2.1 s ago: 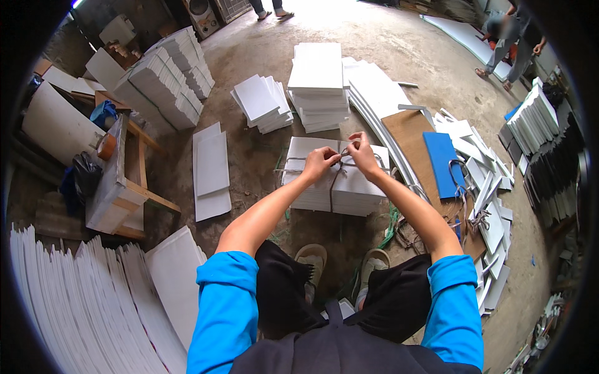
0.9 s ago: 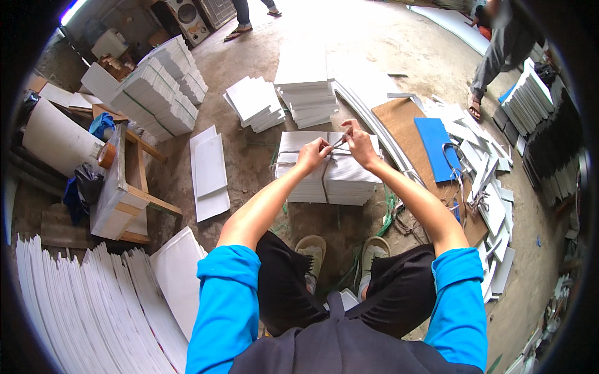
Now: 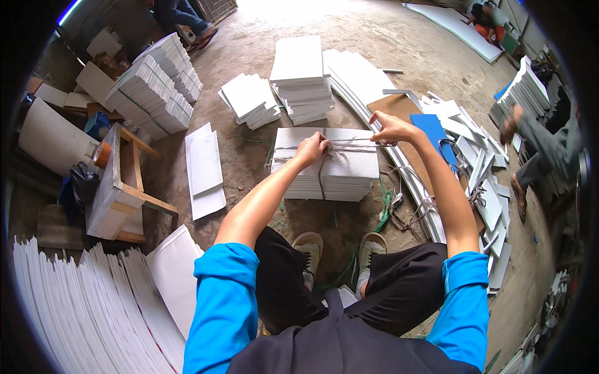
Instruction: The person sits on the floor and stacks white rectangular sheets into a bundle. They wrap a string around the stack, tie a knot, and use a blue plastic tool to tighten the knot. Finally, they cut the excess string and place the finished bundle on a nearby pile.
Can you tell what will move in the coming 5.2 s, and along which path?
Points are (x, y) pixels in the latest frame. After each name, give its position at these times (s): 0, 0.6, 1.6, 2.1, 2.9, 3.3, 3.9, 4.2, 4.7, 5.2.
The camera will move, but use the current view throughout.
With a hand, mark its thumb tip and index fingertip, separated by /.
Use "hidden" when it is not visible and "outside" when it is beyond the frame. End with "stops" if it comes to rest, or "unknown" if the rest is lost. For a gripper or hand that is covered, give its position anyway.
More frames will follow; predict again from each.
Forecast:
gray knotted string: (337, 145) (334, 141) (329, 144) (328, 145) (330, 159) (329, 148) (331, 158) (328, 156) (329, 148) (329, 150)
left hand: (328, 141)/(323, 140) (332, 139)/(326, 139) (328, 139)/(323, 138) (326, 142)/(317, 147) (314, 156)/(307, 159) (320, 136)/(315, 149) (324, 143)/(317, 153) (322, 138)/(317, 149) (316, 120)/(306, 118) (433, 183)/(435, 167)
right hand: (375, 139)/(374, 125) (392, 112)/(399, 107) (351, 138)/(351, 118) (337, 130)/(335, 121) (342, 142)/(348, 135) (341, 130)/(343, 128) (339, 145)/(342, 139) (351, 145)/(351, 141) (373, 140)/(378, 131) (471, 192)/(473, 186)

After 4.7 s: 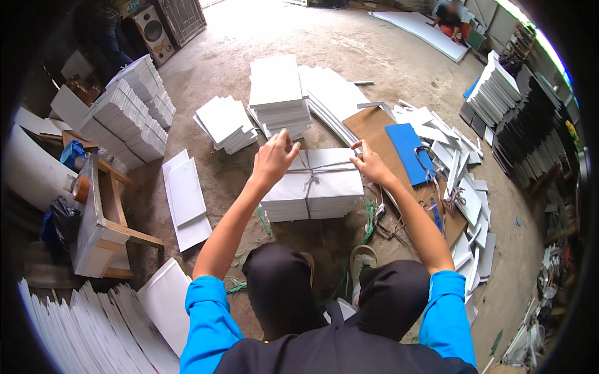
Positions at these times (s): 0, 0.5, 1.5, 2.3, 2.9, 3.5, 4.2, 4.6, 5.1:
blue utility knife: (436, 215) (436, 215) (446, 217) (321, 141) (324, 159) (324, 184) (316, 184) (308, 184) (306, 183)
left hand: (297, 146)/(287, 145) (413, 192)/(414, 177) (430, 212)/(426, 200) (284, 174)/(285, 163) (300, 167)/(302, 180) (304, 170)/(307, 177) (300, 174)/(295, 178) stops
right hand: (352, 159)/(356, 149) (450, 194)/(451, 188) (443, 228)/(443, 222) (319, 152)/(326, 146) (319, 177)/(324, 168) (315, 200)/(317, 191) (320, 189)/(320, 197) (311, 190)/(314, 194) (309, 189)/(312, 193)

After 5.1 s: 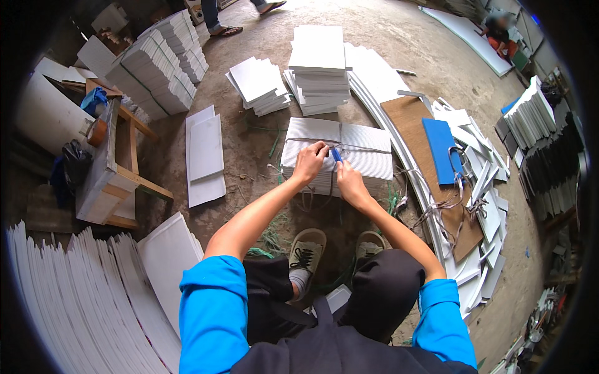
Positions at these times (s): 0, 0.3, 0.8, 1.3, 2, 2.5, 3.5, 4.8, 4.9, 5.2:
blue utility knife: (337, 156) (333, 156) (340, 156) (341, 159) (331, 167) (403, 151) (398, 213) (404, 223) stops
left hand: (328, 147)/(326, 149) (325, 148)/(324, 151) (323, 145)/(322, 150) (325, 144)/(324, 151) (311, 136)/(311, 144) (392, 149)/(397, 157) (386, 207)/(384, 196) (331, 147)/(328, 139) stops
right hand: (339, 163)/(340, 168) (335, 163)/(337, 169) (341, 164)/(339, 169) (341, 169)/(348, 169) (332, 175)/(337, 178) (402, 161)/(399, 164) (400, 220)/(408, 214) (342, 148)/(344, 129) (340, 148)/(342, 129) (337, 152)/(337, 135)

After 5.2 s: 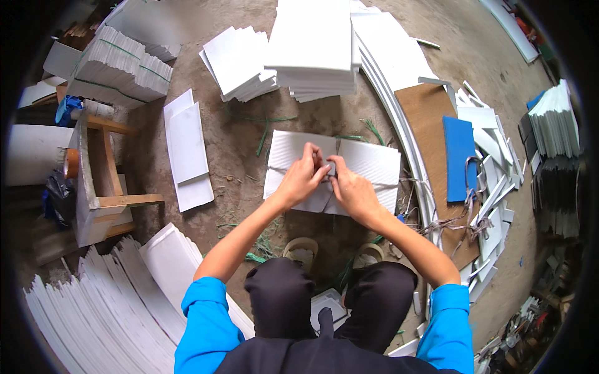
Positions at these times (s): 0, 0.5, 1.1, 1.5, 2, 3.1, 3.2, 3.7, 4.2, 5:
bundle of white sheets: (332, 174) (355, 207) hidden hidden hidden (194, 10) (195, 15) (194, 26) stops
gray knotted string: (331, 170) (351, 220) hidden hidden hidden outside (182, 3) (182, 17) stops
left hand: (327, 167)/(318, 157) (337, 250)/(293, 167) unknown
right hand: (332, 180)/(333, 159) (387, 244)/(362, 118) unknown

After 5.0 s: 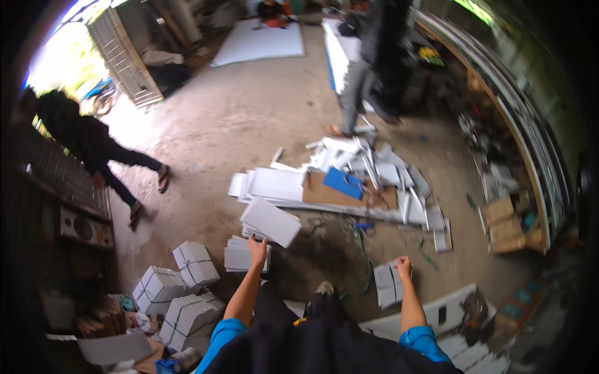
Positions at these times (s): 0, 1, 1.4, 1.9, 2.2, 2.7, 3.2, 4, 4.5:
long gray string: hidden hidden hidden hidden hidden (375, 198) (365, 214) (353, 198) (349, 212)
left hand: (268, 237)/(256, 232) (332, 241)/(325, 234) (357, 202)/(352, 196) (358, 256)/(350, 256) (375, 255)/(368, 254) (372, 226)/(367, 223) (365, 219)/(359, 217) (318, 217)/(320, 216) (320, 226)/(321, 221)
right hand: (399, 261)/(399, 259) (429, 284)/(429, 285) (444, 223)/(443, 222) (425, 202)/(424, 202) (417, 208)/(416, 208) (395, 216)/(394, 214) (370, 216)/(369, 212) (392, 162)/(389, 164) (385, 178)/(385, 179)

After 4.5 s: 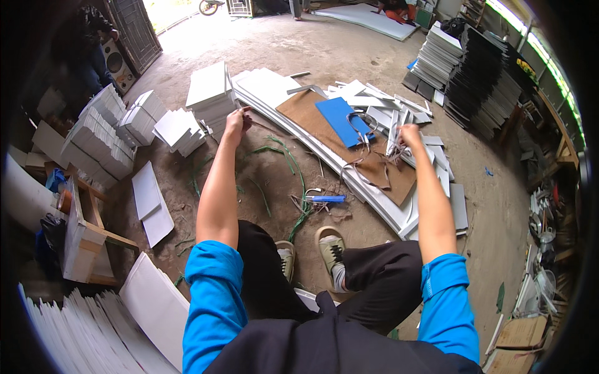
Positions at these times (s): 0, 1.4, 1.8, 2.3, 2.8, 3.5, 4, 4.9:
long gray string: (314, 142) (296, 97) (294, 100) (291, 94) (266, 100) (271, 114) (264, 111) (255, 130)
left hand: (245, 111)/(253, 107) (282, 95)/(283, 86) (289, 94)/(290, 92) (280, 102)/(277, 102) (259, 93)/(263, 95) (266, 102)/(267, 101) (259, 110)/(261, 107) (256, 115)/(259, 117)
right hand: (400, 127)/(399, 130) (294, 88)/(298, 105) (291, 104)/(296, 118) (298, 87)/(302, 86) (279, 98)/(282, 100) (273, 108)/(277, 109) (265, 101)/(269, 102) (261, 111)/(261, 96)

